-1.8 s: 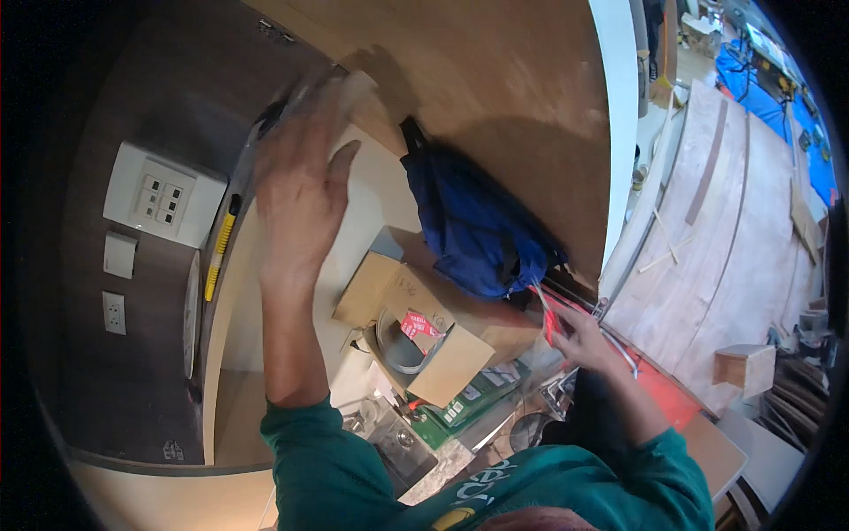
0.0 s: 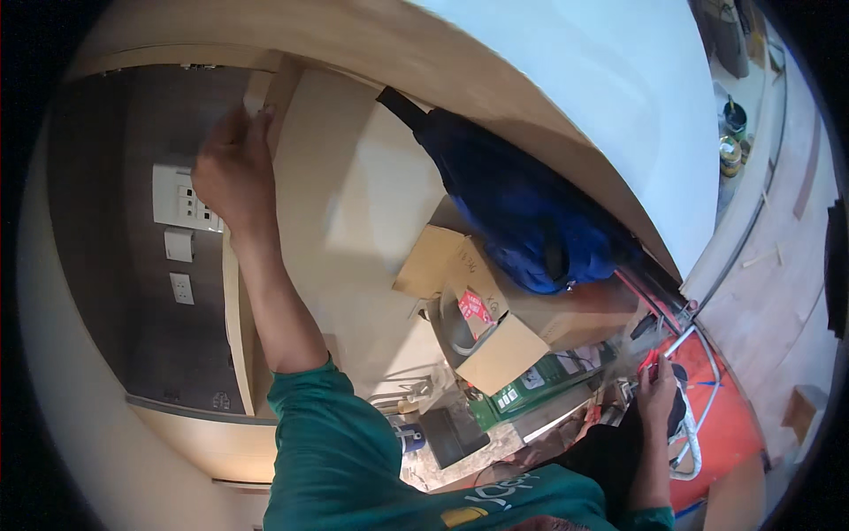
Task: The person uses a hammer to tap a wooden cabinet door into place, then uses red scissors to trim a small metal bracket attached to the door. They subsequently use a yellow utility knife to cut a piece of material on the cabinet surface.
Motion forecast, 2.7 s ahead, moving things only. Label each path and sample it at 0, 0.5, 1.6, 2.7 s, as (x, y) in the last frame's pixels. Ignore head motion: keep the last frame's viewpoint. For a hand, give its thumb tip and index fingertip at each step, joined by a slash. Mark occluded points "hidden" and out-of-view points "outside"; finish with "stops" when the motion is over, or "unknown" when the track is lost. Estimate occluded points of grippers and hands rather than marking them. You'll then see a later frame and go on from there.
red-handled scissors: (650, 366) (651, 367) (650, 371) (636, 339)
left hand: (269, 116)/(244, 114) (265, 109)/(241, 111) (262, 95)/(239, 84) (283, 70)/(266, 78)
right hand: (645, 371)/(657, 354) (646, 371)/(658, 354) (645, 370)/(655, 356) (634, 352)/(644, 336)

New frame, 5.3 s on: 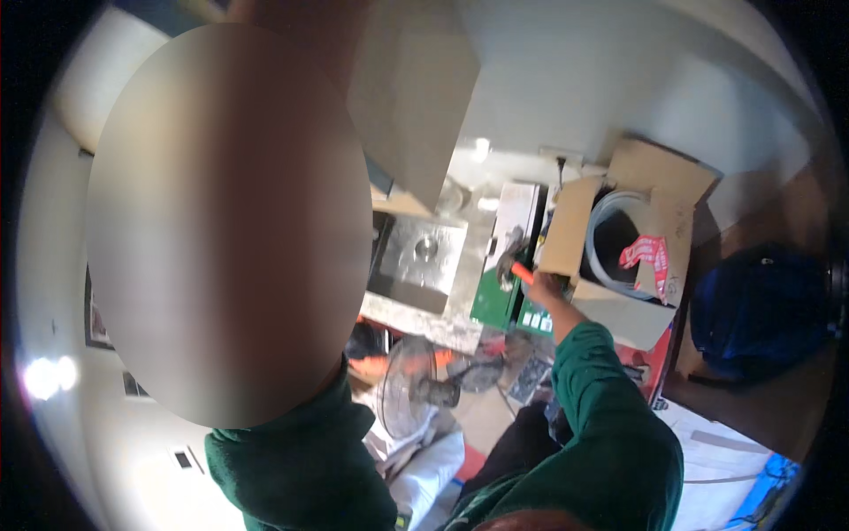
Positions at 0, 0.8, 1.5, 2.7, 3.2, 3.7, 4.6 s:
claw hammer with orange handle: (523, 273) (501, 265) (756, 287) hidden hidden hidden hidden
right hand: (523, 276)/(539, 260) (496, 271)/(505, 275) (731, 281)/(741, 256) unknown

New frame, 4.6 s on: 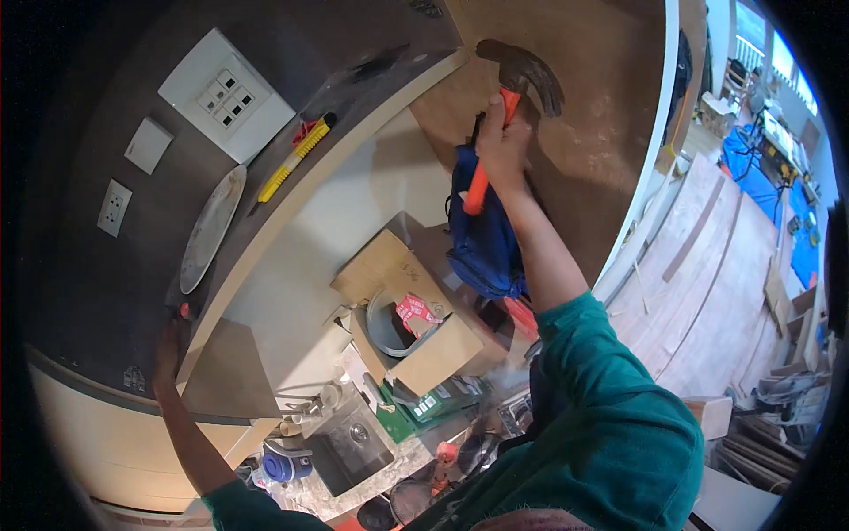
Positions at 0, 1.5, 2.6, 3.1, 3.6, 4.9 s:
claw hammer with orange handle: (507, 109) (578, 375) (560, 254) (505, 103) (501, 108) (340, 276)
right hand: (488, 95)/(485, 123) (568, 370)/(569, 367) (550, 245)/(548, 251) (495, 100)/(483, 108) (483, 103)/(478, 121) (326, 277)/(322, 262)

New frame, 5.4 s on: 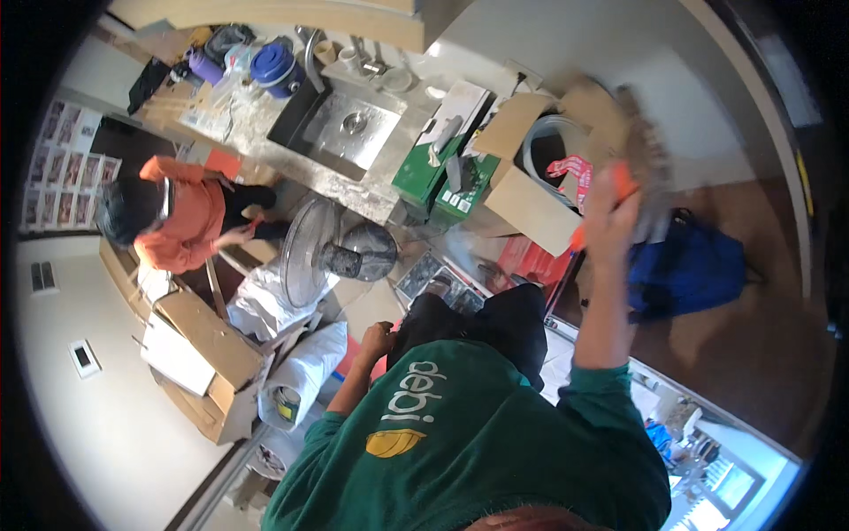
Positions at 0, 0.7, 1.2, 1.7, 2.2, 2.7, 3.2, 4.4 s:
claw hammer with orange handle: (618, 183) (426, 174) (445, 182) stops
yellow utility knife: (804, 183) (804, 183) (804, 183) (804, 183) (796, 183) hidden hidden (783, 319)
left hand: (394, 333)/(391, 325) (387, 373)/(382, 370) (408, 345)/(406, 342) (411, 238)/(409, 234) outside outside unknown
right hand: (587, 177)/(598, 166) (431, 186)/(433, 175) (424, 227)/(424, 217) (511, 244)/(510, 236) (799, 191)/(803, 175) (786, 168)/(787, 162) (799, 177)/(796, 166) (784, 315)/(775, 309)

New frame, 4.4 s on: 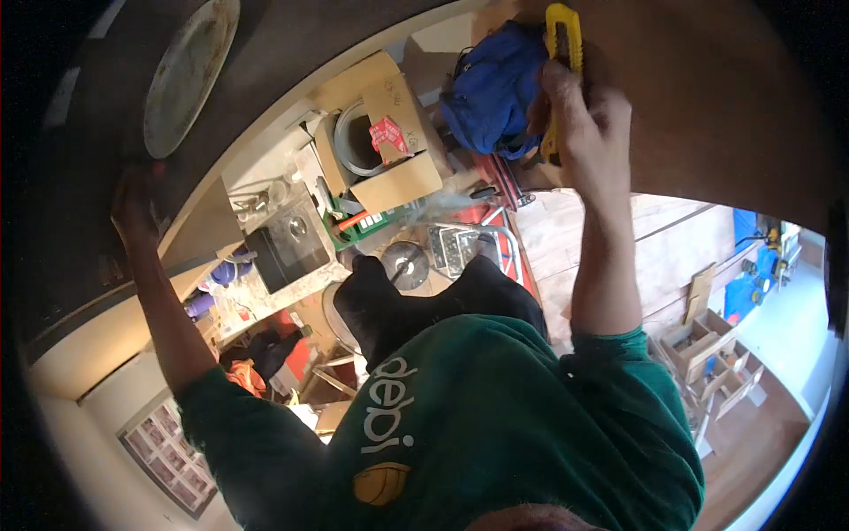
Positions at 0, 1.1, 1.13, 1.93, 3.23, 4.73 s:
yellow utility knife: (564, 64) (451, 76) (448, 71) (336, 117) (353, 112) (349, 94)
thin strip of edge banding: hidden hidden hidden (273, 112) (286, 103) (303, 83)
left hand: (139, 179)/(135, 167) (300, 146)/(279, 108) (298, 144)/(276, 108) (280, 123)/(267, 105) (290, 115)/(264, 92) (299, 74)/(305, 64)
right hand: (545, 69)/(543, 69) (419, 94)/(417, 100) (417, 98)/(416, 92) (311, 155)/(304, 115) (336, 148)/(319, 113) (332, 138)/(323, 110)

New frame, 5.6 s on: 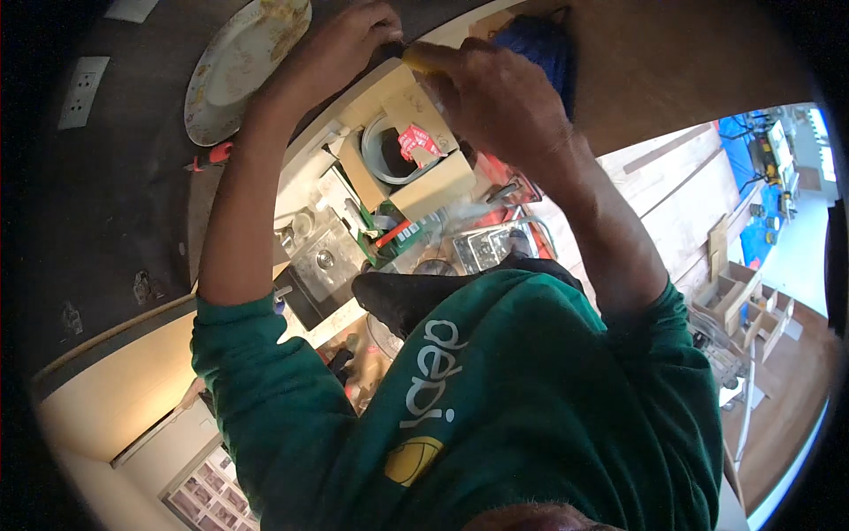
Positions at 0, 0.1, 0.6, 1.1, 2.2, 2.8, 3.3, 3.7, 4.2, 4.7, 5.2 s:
yellow utility knife: (419, 61) (414, 84) (432, 75) (436, 68) (448, 59) (460, 53) (468, 46) (482, 46) (485, 40) (494, 38) (501, 32)
thin strip of edge banding: (397, 42) (396, 44) (399, 47) (408, 44) (420, 25) (430, 21) (439, 13) (443, 7) (452, 3) outside outside
left hand: (389, 28)/(387, 30) (380, 34)/(381, 28) (383, 44)/(388, 34) (387, 34)/(400, 27) (396, 8)/(414, 4) (399, 6)/outside outside outside outside outside outside
right hand: (437, 79)/(417, 61) (438, 98)/(420, 74) (455, 95)/(438, 70) (457, 88)/(439, 64) (473, 79)/(458, 62) (480, 74)/(468, 52) (484, 66)/(470, 44) (496, 66)/(480, 41) (502, 62)/(486, 36) (514, 56)/(498, 35) (522, 51)/(506, 29)

